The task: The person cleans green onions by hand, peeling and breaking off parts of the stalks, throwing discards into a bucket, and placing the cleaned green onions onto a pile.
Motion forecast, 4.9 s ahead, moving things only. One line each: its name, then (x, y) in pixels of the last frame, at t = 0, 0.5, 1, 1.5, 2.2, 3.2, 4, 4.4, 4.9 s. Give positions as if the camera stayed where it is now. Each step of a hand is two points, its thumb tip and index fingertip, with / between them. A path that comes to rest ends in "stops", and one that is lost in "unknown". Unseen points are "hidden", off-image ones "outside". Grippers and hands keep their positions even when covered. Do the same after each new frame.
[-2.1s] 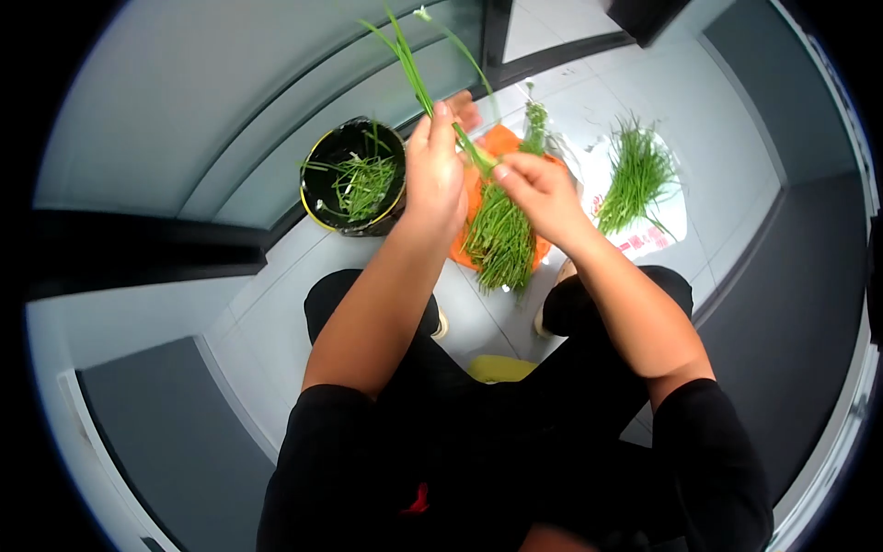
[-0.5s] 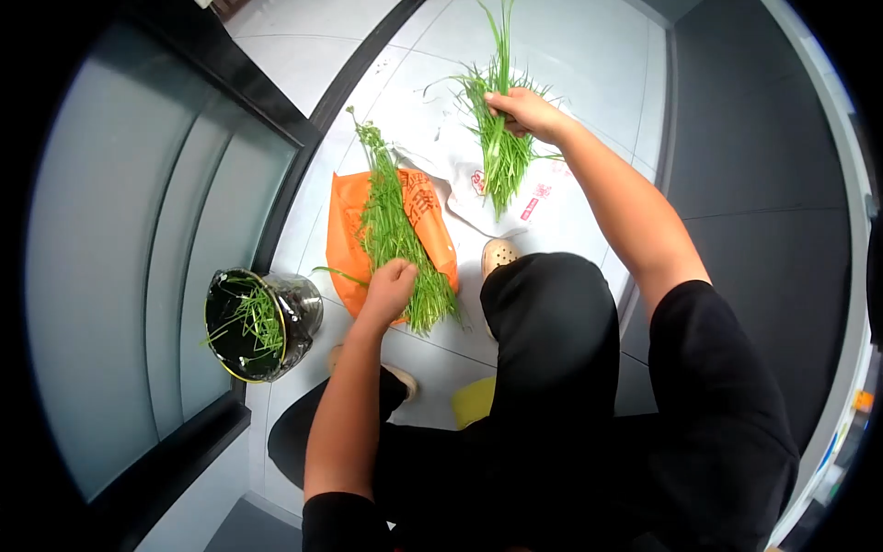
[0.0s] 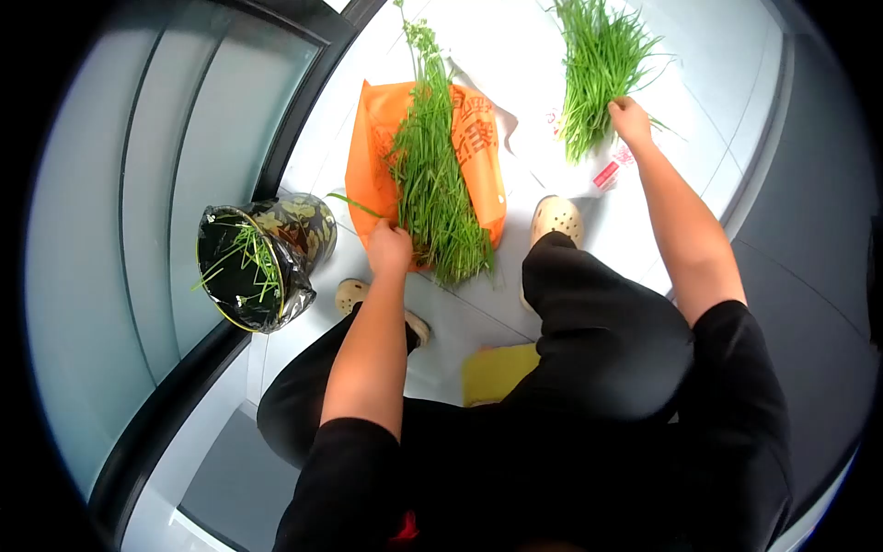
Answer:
green onion stalk: hidden hidden (383, 219) (352, 309) (275, 399) (281, 380) (274, 355) (241, 332) (270, 376)
yellowed onion leaf: hidden hidden hidden hidden (175, 360) (198, 404) (301, 395) (247, 345) hidden
left hand: (399, 227)/(393, 224) (401, 243)/(397, 239) (363, 281)/(369, 281) (338, 391)/(353, 391) (261, 360)/(264, 331) (181, 399)/(198, 405) (311, 405)/(311, 390) (249, 351)/(246, 335) (222, 300)/(208, 286)
right hand: (610, 104)/(618, 104) (556, 139)/(555, 141) (507, 250)/(520, 227) (321, 356)/(333, 357) (334, 452)/(359, 443) (336, 414)/(366, 429) (317, 395)/(342, 372) (308, 384)/(336, 378) (290, 409)/(311, 400)

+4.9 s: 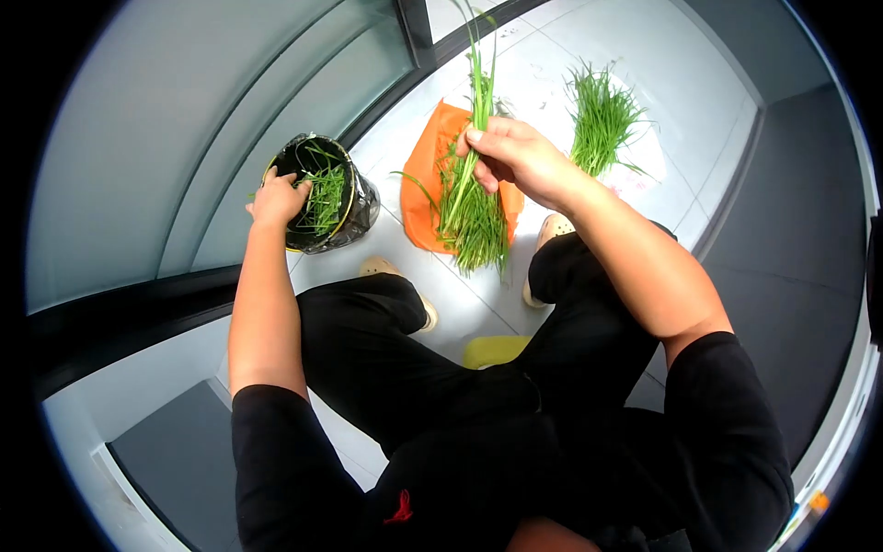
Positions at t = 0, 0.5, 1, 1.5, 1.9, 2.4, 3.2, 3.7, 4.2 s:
green onion stalk: (480, 105) (499, 105) (526, 102) (504, 97) (525, 100) (521, 97) (474, 125) (486, 112) (544, 76)
left hand: (302, 188)/(290, 177) (456, 184)/(451, 190) (441, 160)/(445, 177) (447, 158)/(441, 155) (446, 161)/(453, 166) (456, 173)/(463, 177) (464, 187)/(459, 191) (334, 127)/(325, 154) (309, 174)/(306, 170)
right hand: (469, 133)/(462, 155) (472, 128)/(472, 148) (484, 123)/(471, 135) (474, 114)/(472, 138) (478, 125)/(467, 134) (483, 130)/(471, 147) (466, 158)/(472, 176) (478, 147)/(482, 166) (534, 96)/(542, 111)

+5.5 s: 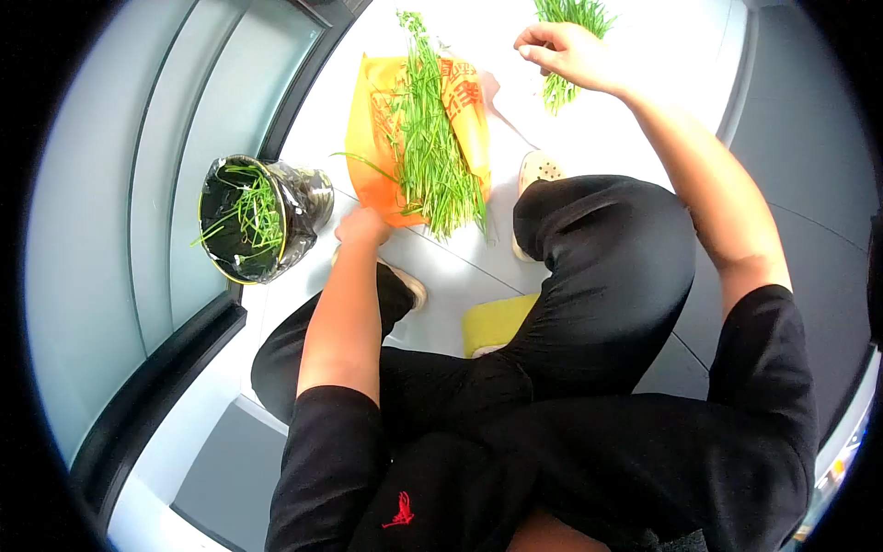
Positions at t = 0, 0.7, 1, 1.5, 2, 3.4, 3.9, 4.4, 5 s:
small bunch of green onions: hidden hidden (360, 133) (416, 51) (472, 22) (389, 86) (430, 52) (471, 31) (415, 70)
left hand: (375, 224)/(368, 217) (387, 193)/(387, 199) (318, 189)/(324, 196) (351, 194)/(361, 213) (291, 179)/(316, 179) (352, 193)/(343, 190) (300, 192)/(313, 190) (125, 258)/(131, 258) (201, 223)/(198, 211)
right hand: (522, 51)/(522, 49) (506, 141)/(505, 134) (470, 217)/(476, 205) (371, 72)/(367, 112) (443, 14)/(424, 52) (345, 130)/(398, 160) (402, 46)/(424, 100) (447, 7)/(442, 48) (375, 69)/(388, 99)

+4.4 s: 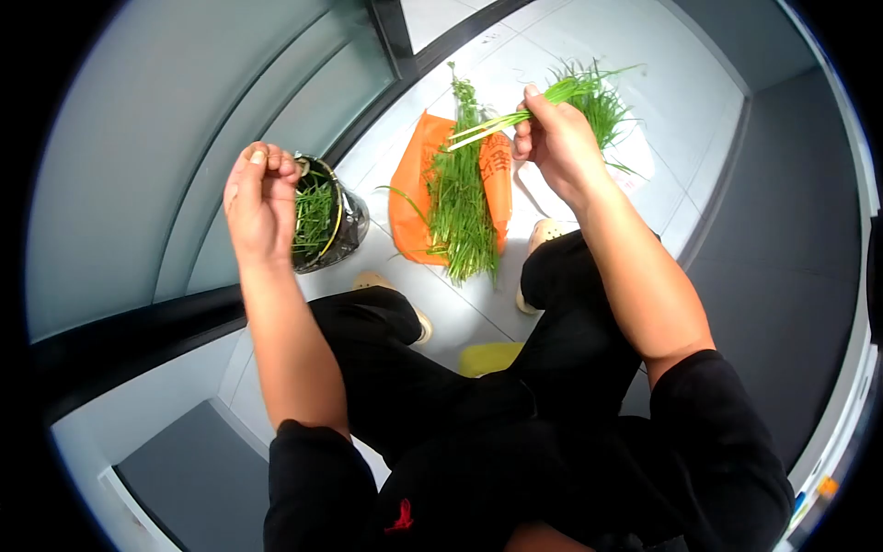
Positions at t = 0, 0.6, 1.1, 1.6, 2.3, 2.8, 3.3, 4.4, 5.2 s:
small bunch of green onions: (538, 105) (505, 119) (501, 115) (535, 101) (498, 114) (490, 114) (505, 109) (493, 117) (523, 104)
left hand: (259, 151)/(266, 154) (275, 191)/(273, 182) (458, 167)/(468, 175) (379, 154)/(379, 164) (435, 178)/(431, 170) (424, 167)/(424, 177) (423, 162)/(420, 177) (441, 172)/(431, 173) (288, 184)/(289, 181)
right hand: (529, 89)/(521, 111) (487, 111)/(484, 132) (465, 135)/(460, 153) (517, 96)/(504, 117) (467, 127)/(467, 143) (462, 123)/(457, 140) (485, 110)/(474, 129) (464, 130)/(459, 149) (497, 104)/(489, 120)

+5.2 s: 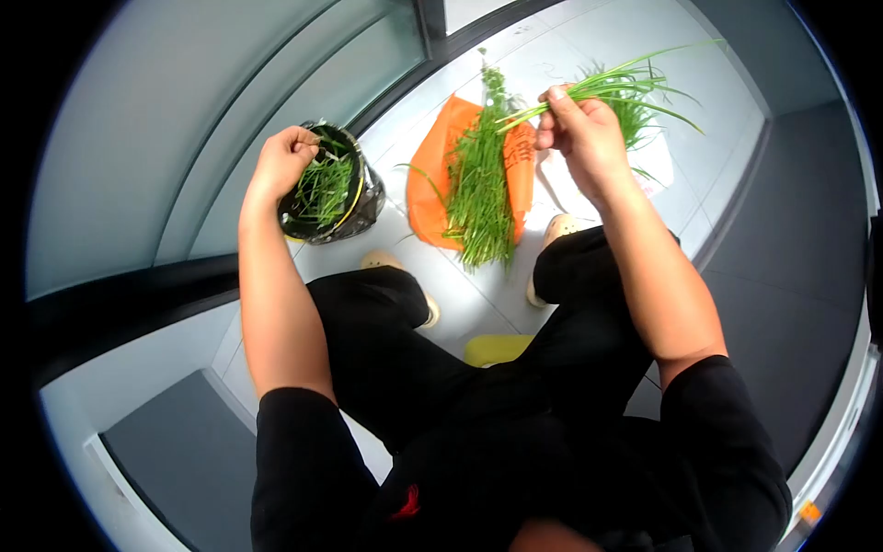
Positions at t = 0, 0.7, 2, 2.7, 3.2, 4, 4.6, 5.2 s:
small bunch of green onions: (577, 94) (558, 101) (504, 104) (459, 111) (446, 131) (346, 93) (233, 137) (176, 161)
thin flowering stalk: hidden hidden hidden (542, 32) (540, 111) (516, 118) (590, 96) (300, 130)
left hand: (313, 148)/(314, 145) (306, 180)/(293, 186) (490, 137)/(496, 151) (442, 138)/(439, 161) (426, 150)/(412, 160) (347, 89)/(361, 93) (224, 132)/(233, 132) (170, 155)/(182, 150)
right hand: (552, 90)/(540, 105) (533, 102)/(526, 120) (521, 104)/(519, 103) (589, 77)/(592, 78) (543, 124)/(546, 118) (521, 134)/(520, 129) (537, 125)/(538, 120) (316, 191)/(317, 188)

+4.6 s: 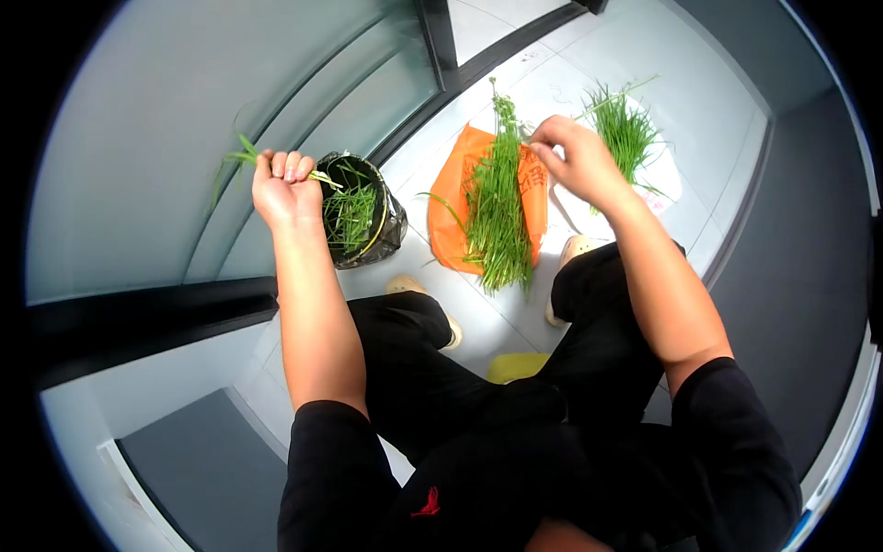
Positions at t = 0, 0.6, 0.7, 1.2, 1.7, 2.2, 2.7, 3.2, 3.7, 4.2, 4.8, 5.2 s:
small bunch of green onions: (268, 161) (215, 179) (217, 177) (337, 113) (629, 117) hidden hidden hidden hidden hidden hidden hidden
thin flowering stalk: (585, 116) (326, 159) (329, 156) hidden hidden hidden hidden hidden hidden hidden hidden hidden
thin green onion leaf: hidden hidden hidden hidden hidden hidden hidden hidden hidden (480, 197) (512, 181) (468, 270)
left hand: (259, 157)/(268, 157) (210, 174)/(221, 170) (212, 172)/(223, 166) (343, 107)/(356, 111) (620, 150)/(614, 148) (474, 234)/(470, 235) (462, 255)/(455, 259) (467, 251)/(462, 249) (475, 241)/(469, 241) (484, 245)/(473, 237) (492, 195)/(503, 204) (482, 238)/(488, 254)
right hand: (540, 147)/(541, 142) (342, 216)/(343, 214) (341, 214)/(343, 214) (368, 115)/(379, 136) (624, 116)/(624, 126) (588, 147)/(588, 152) (485, 215)/(488, 224) (492, 265)/(491, 269) (493, 249)/(494, 255) (497, 211)/(503, 219) (513, 173)/(526, 185) (499, 265)/(509, 282)

